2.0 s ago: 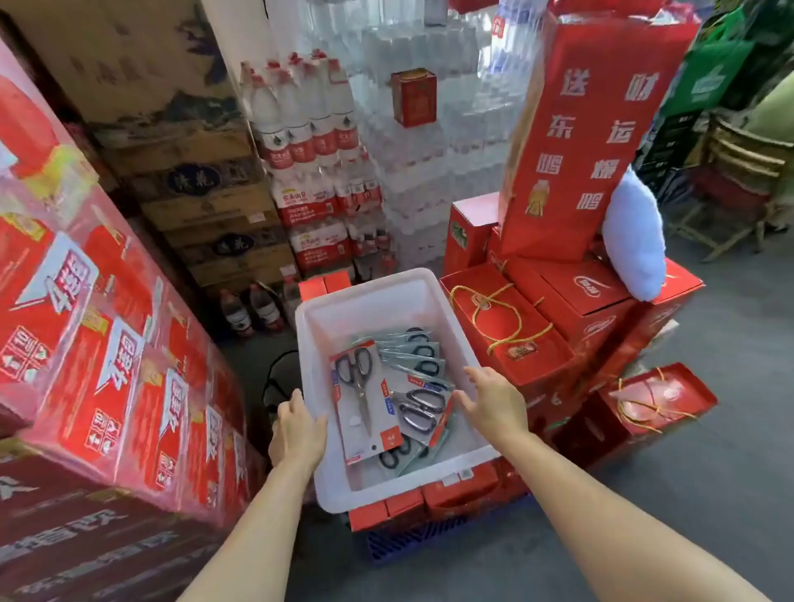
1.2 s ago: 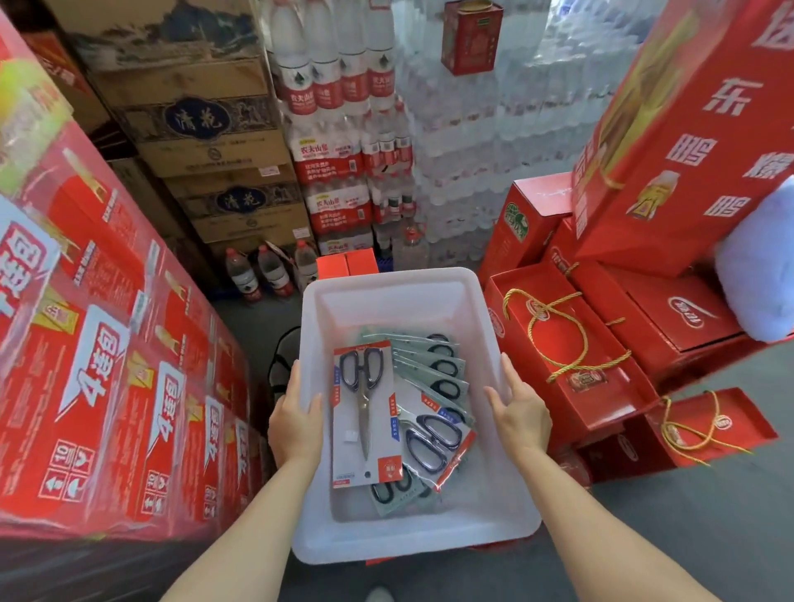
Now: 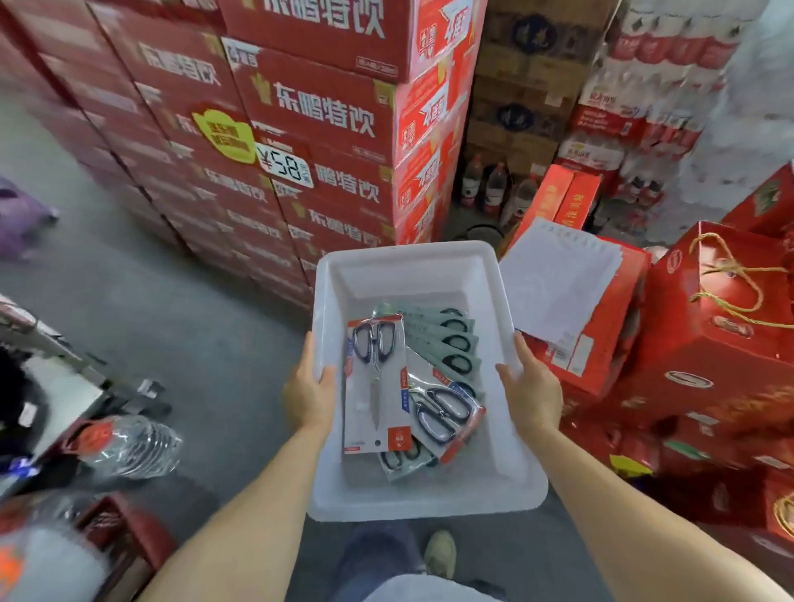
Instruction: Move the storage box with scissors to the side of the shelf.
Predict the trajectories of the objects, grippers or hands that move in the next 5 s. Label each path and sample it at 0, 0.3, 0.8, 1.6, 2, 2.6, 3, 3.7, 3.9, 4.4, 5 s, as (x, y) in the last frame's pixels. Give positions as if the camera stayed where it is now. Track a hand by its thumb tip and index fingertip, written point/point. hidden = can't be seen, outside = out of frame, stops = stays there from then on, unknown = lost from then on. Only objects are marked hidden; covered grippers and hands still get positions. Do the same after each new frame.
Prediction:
white plastic storage box: (419, 382) (309, 364) (164, 279) (36, 162) outside outside outside outside outside outside outside
left hand: (328, 366)/(310, 331) (215, 376)/(186, 343) (80, 325)/(43, 304) outside outside outside outside outside outside outside outside
right hand: (501, 362)/(520, 330) (393, 326)/(406, 290) (257, 246)/(260, 212) (117, 143)/(114, 117) (44, 102)/(39, 79) outside outside outside outside outside outside

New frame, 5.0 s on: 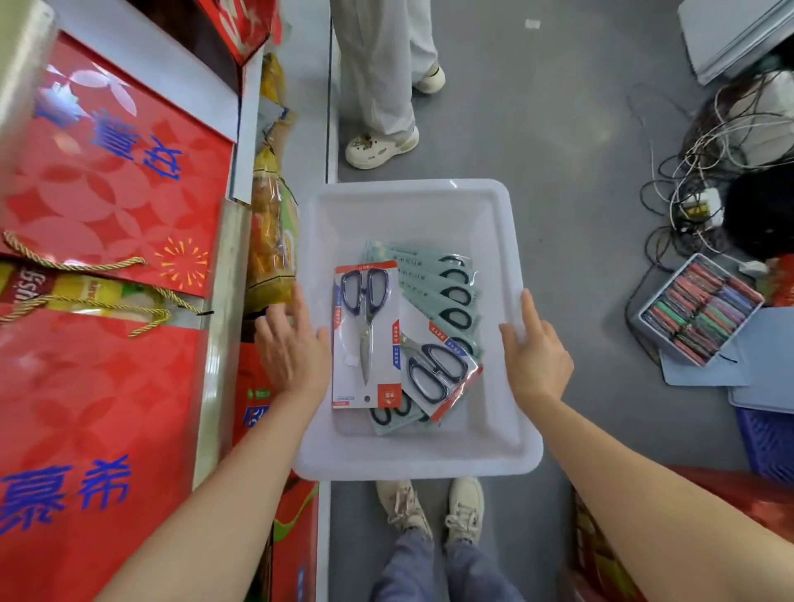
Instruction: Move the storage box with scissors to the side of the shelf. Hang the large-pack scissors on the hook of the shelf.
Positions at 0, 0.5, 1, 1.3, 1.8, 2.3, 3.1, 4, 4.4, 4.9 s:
large scissors in red-and-white pack: (367, 335) (368, 337) (352, 329) (366, 309) (314, 239) outside hidden hidden hidden hidden
large scissors in red-and-white pack: (427, 360) (427, 360) (407, 346) (404, 353) (413, 305) (273, 205) hidden hidden hidden hidden
left hand: (317, 329)/(294, 283) (364, 322)/(393, 324) (362, 315)/(368, 326) (360, 294)/(356, 294) (260, 231)/(258, 216) unknown
right hand: (510, 323)/(530, 289) (440, 349)/(440, 314) (417, 344)/(429, 324) (425, 338)/(415, 328) (448, 284)/(438, 270) (368, 136)/(353, 25) unknown

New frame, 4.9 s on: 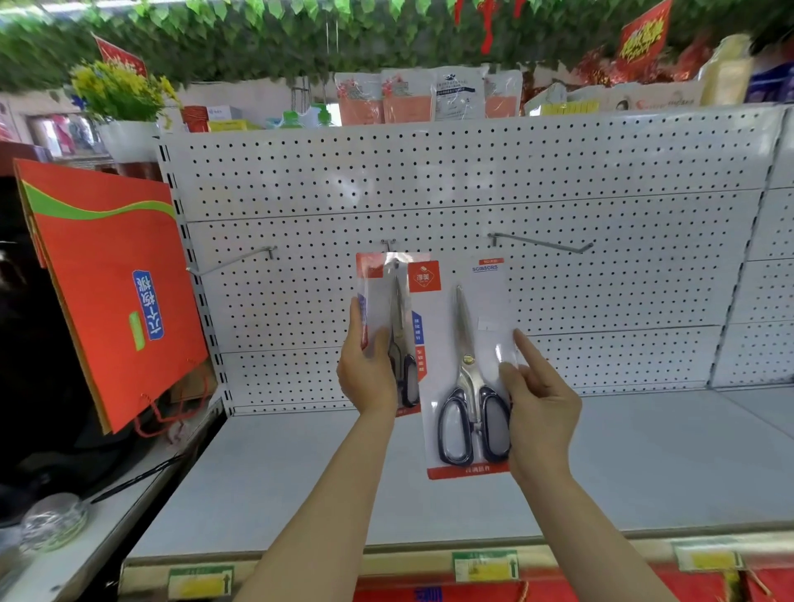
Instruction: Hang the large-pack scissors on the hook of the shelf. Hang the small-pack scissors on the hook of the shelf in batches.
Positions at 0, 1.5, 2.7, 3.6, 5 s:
large scissors in red-and-white pack: (393, 335) hidden (420, 369) hidden hidden
large scissors in red-and-white pack: (465, 367) (399, 326) hidden hidden hidden
left hand: (382, 326)/(354, 299) (398, 287)/(375, 240) (764, 500)/(767, 435) outside outside
right hand: (505, 365)/(518, 330) (431, 339)/(429, 334) outside outside outside

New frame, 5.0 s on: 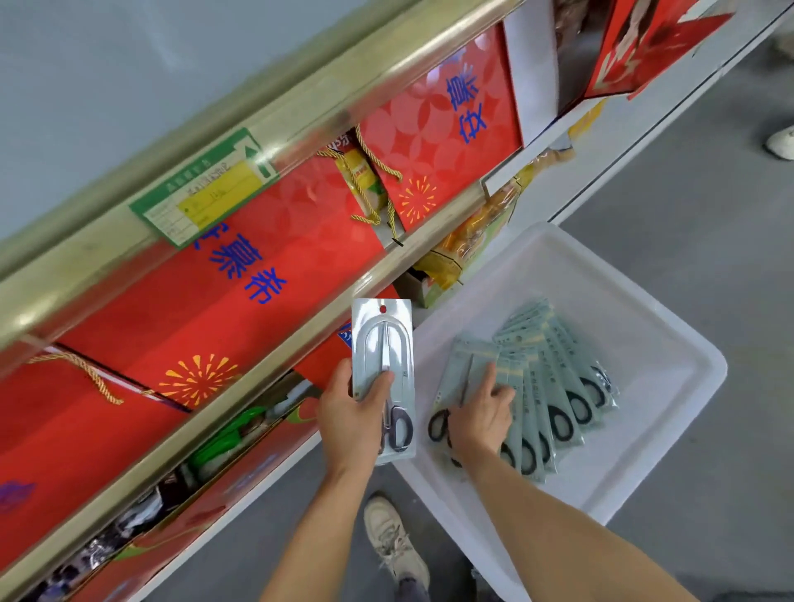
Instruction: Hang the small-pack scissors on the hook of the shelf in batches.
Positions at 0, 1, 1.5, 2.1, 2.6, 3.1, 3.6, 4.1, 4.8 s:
small scissors in pale green pack: (462, 395) (317, 147) hidden hidden hidden hidden hidden hidden hidden
right hand: (467, 405)/(492, 364) (344, 123)/outside unknown

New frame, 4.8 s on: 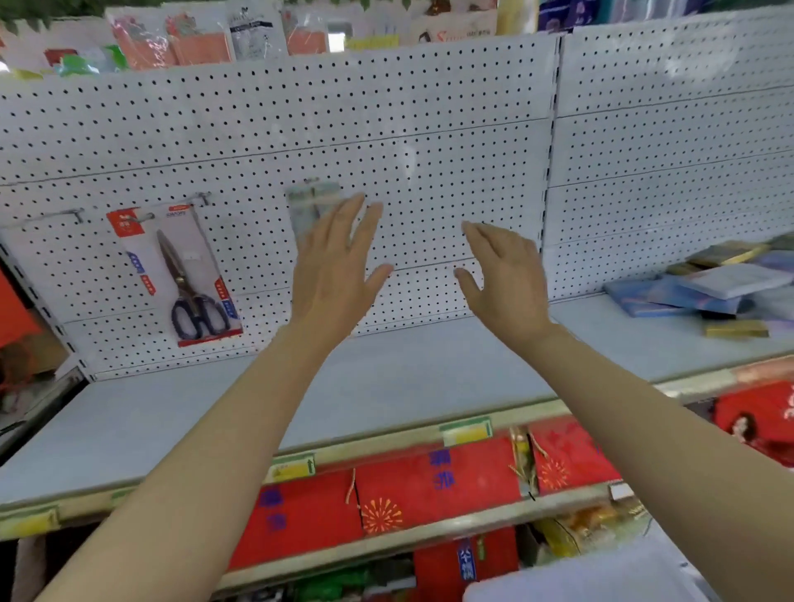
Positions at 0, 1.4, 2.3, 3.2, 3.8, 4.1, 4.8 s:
small scissors in pale green pack: hidden outside outside (480, 540) (385, 377) (338, 308) (323, 248)
small scissors in pale green pack: hidden outside outside (555, 564) (471, 380) (423, 321) (393, 292)
left hand: (387, 264)/(372, 207) outside outside (482, 532)/(434, 499) (388, 372)/(332, 337) (343, 303)/(284, 261) (336, 239)/(284, 202)
right hand: (461, 270)/(470, 227) outside outside (579, 564)/(578, 521) (504, 381)/(509, 337) (448, 323)/(456, 280) (404, 284)/(409, 243)

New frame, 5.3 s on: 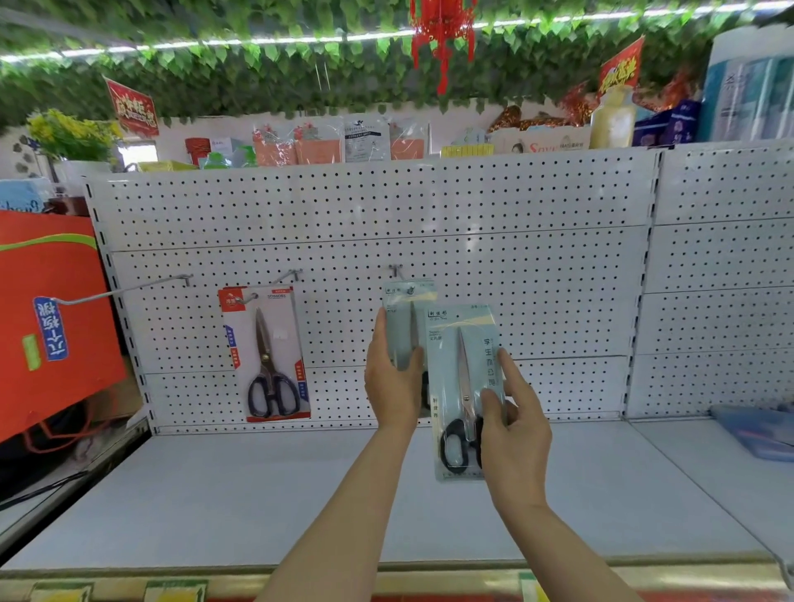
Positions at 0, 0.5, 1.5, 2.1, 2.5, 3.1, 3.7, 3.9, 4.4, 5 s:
small scissors in pale green pack: (465, 391) (419, 358) (415, 340) (385, 338) stops
left hand: (422, 340)/(382, 306) (407, 301)/(389, 265) (413, 319)/(395, 271) (528, 399)/(515, 333) outside outside outside outside outside outside
right hand: (489, 392)/(501, 349) (441, 357)/(450, 319) (440, 350)/(452, 320) (594, 404)/(618, 347) outside outside outside outside outside outside

